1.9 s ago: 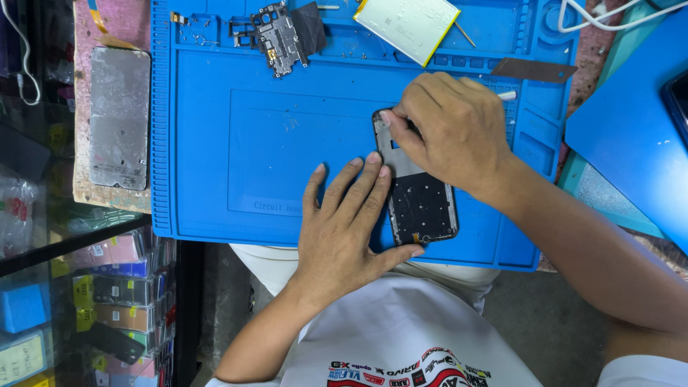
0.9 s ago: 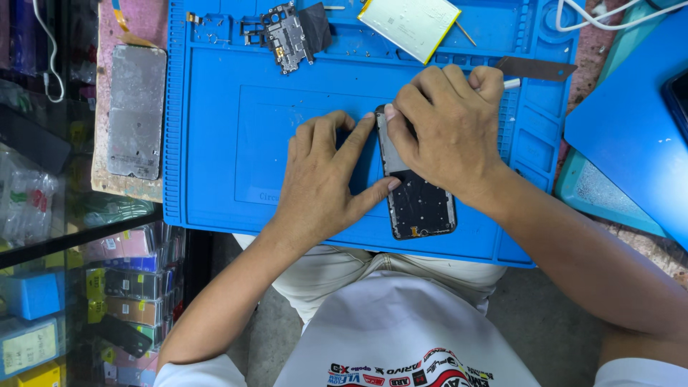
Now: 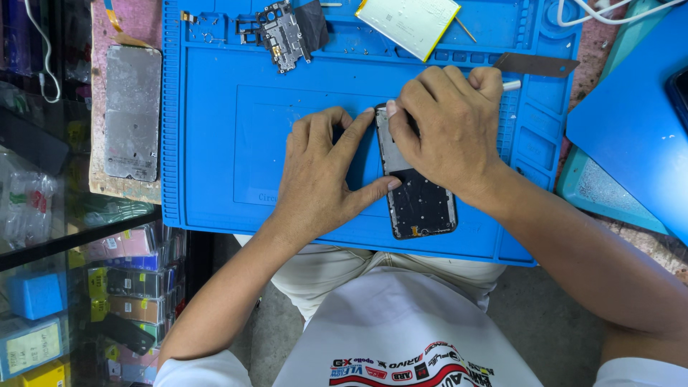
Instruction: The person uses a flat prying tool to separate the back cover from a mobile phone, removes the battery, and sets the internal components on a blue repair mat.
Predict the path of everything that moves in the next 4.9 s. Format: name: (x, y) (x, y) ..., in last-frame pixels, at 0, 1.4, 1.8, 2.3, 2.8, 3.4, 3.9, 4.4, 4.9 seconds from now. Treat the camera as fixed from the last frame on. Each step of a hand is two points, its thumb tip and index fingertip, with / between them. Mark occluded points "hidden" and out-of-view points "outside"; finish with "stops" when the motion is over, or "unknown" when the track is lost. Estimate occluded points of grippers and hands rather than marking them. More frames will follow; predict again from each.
white-handled prying tool: (511, 86) (501, 81) (502, 82) (500, 83) (500, 94) (505, 125) (512, 149) (515, 145) (496, 133)
left hand: (397, 188)/(368, 112) (391, 185)/(369, 114) (390, 185)/(368, 114) (399, 240)/(367, 124) (401, 238)/(366, 127) (400, 239)/(366, 130) (401, 243)/(365, 130) (397, 241)/(367, 130) (400, 247)/(363, 131)
right hand: (395, 105)/(411, 116) (386, 118)/(409, 129) (394, 124)/(407, 130) (390, 128)/(405, 127) (393, 139)/(405, 139) (399, 173)/(409, 172) (403, 189)/(418, 188) (402, 132)/(403, 124) (382, 117)/(390, 110)

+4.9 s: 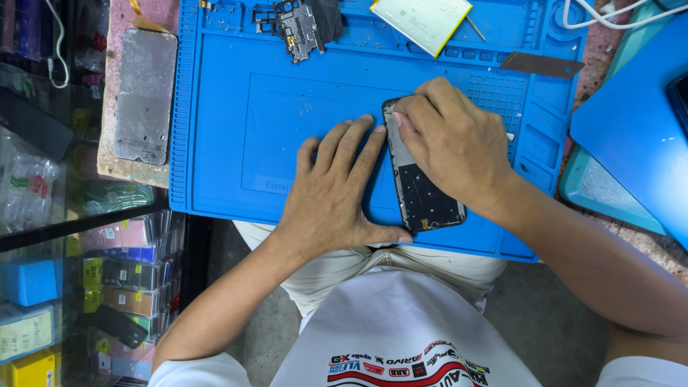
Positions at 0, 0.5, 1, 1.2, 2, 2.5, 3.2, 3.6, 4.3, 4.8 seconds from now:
white-handled prying tool: (510, 137) (508, 136) (512, 141) (513, 145) (516, 164) (519, 171) (522, 177) (522, 183) (520, 187) (522, 190)
left hand: (410, 248)/(376, 132) (409, 244)/(376, 130) (409, 246)/(376, 132) (409, 245)/(376, 132) (409, 243)/(375, 132) (410, 243)/(391, 128) (385, 159)/(392, 133) (388, 170)/(394, 133) (390, 175)/(392, 136) (390, 175)/(393, 136)
right hand: (396, 118)/(403, 111) (393, 118)/(400, 111) (394, 130)/(402, 123) (395, 137)/(400, 128) (398, 164)/(405, 156) (403, 170)/(408, 157) (406, 182)/(407, 170) (407, 185)/(411, 174) (407, 185)/(414, 176) (410, 190)/(413, 178)

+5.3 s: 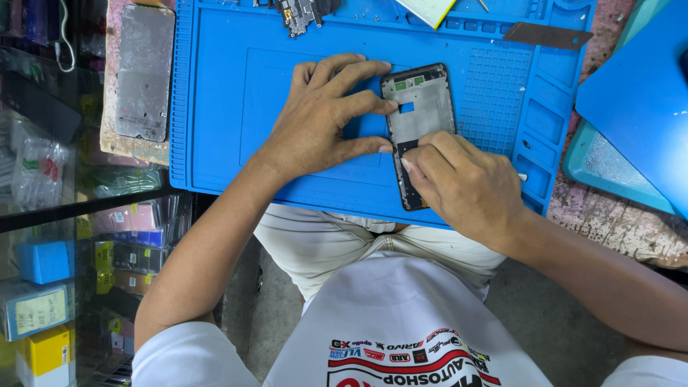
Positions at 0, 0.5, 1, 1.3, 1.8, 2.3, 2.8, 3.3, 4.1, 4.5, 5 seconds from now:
black and silver phone frame: (423, 135) (421, 136) (420, 137) (420, 136) (420, 136) (418, 137) (417, 137) (418, 137) (413, 133) (404, 96) (406, 93)
white-handled prying tool: (522, 177) (518, 178) (518, 174) (517, 177) (518, 176) (519, 186) (520, 193) (520, 186) (520, 171) (523, 137) (525, 137)
left hand: (387, 154)/(388, 113) (385, 153)/(387, 114) (386, 154)/(387, 115) (385, 164)/(387, 114) (385, 162)/(386, 113) (384, 164)/(385, 117) (386, 173)/(384, 113) (387, 173)/(384, 113) (385, 167)/(375, 100) (380, 141)/(386, 100) (386, 143)/(385, 100)
right hand: (410, 168)/(418, 162) (405, 165)/(414, 159) (406, 170)/(411, 163) (407, 173)/(411, 164) (407, 174)/(411, 166) (410, 190)/(410, 176) (410, 197)/(411, 182) (410, 201)/(415, 190) (405, 218)/(414, 182) (415, 161)/(413, 145) (413, 165)/(415, 150)

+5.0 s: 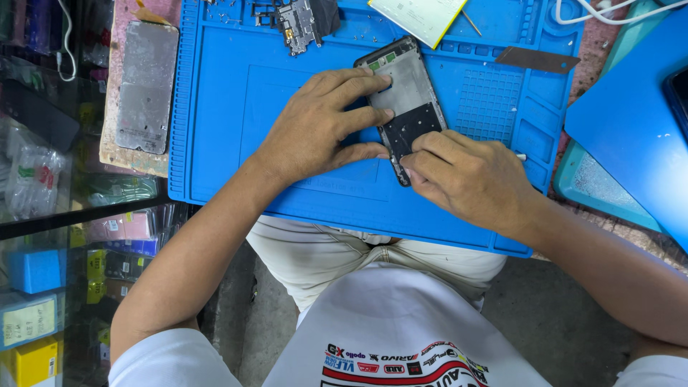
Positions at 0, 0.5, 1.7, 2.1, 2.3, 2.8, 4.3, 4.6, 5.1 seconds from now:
white-handled prying tool: (520, 157) (522, 155) (524, 150) (523, 149) (523, 158) (521, 171) (523, 166) stops
right hand: (411, 180)/(412, 167) (413, 181)/(413, 165) (417, 197)/(413, 181) (417, 198)/(414, 184) (415, 197)/(412, 179) (408, 183)/(411, 171) (413, 185)/(410, 169) stops

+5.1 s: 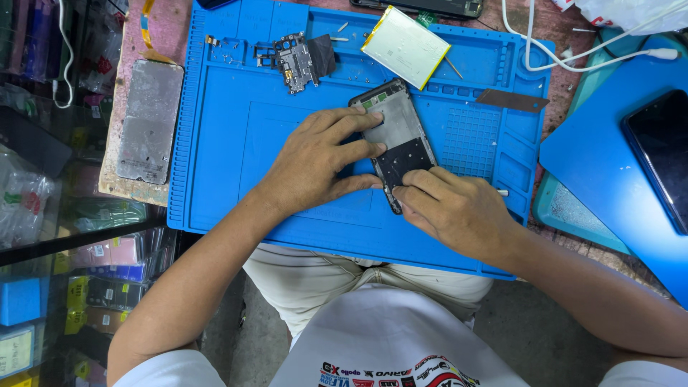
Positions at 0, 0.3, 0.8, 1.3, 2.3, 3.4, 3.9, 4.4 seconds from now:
black and silver phone frame: (396, 144) (396, 144) (396, 145) (393, 145) (393, 144) (395, 136) (430, 166) (430, 160)
white-handled prying tool: (502, 192) (502, 193) (502, 190) (499, 192) (497, 179) hidden hidden (489, 155)
left hand: (377, 188)/(379, 151) (377, 188)/(379, 151) (377, 189)/(378, 152) (375, 189)/(376, 152) (374, 188)/(375, 153) (439, 166)/(387, 86) (393, 197)/(447, 118) (375, 203)/(356, 129)
right hand: (404, 215)/(401, 197) (405, 214)/(401, 198) (406, 215)/(402, 199) (403, 214)/(400, 197) (406, 217)/(404, 206) (515, 108)/(525, 102) (510, 100)/(516, 99) (378, 147)/(385, 142)

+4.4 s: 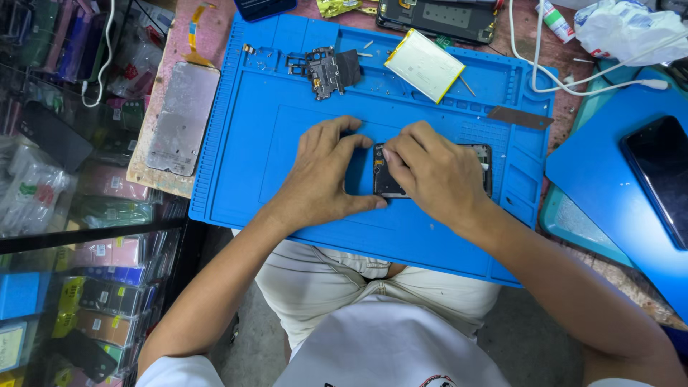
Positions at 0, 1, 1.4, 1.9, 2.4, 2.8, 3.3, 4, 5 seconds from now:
white-handled prying tool: (484, 167) (475, 166) (472, 155) (473, 154) (475, 152) (478, 162) (475, 194) (488, 185) (472, 193)
left hand: (381, 208)/(368, 140) (377, 211)/(367, 146) (376, 212)/(368, 149) (377, 211)/(367, 148) (377, 212)/(367, 149) (375, 212)/(370, 146) (370, 206)/(372, 141) (380, 194)/(379, 133) (371, 198)/(372, 136)
right hand: (387, 157)/(394, 153) (383, 153)/(390, 148) (382, 166)/(385, 155) (382, 171)/(391, 164) (384, 175)/(388, 166) (386, 167)/(391, 160) (384, 186)/(389, 181) (389, 186)/(397, 181) (383, 181)/(388, 174)

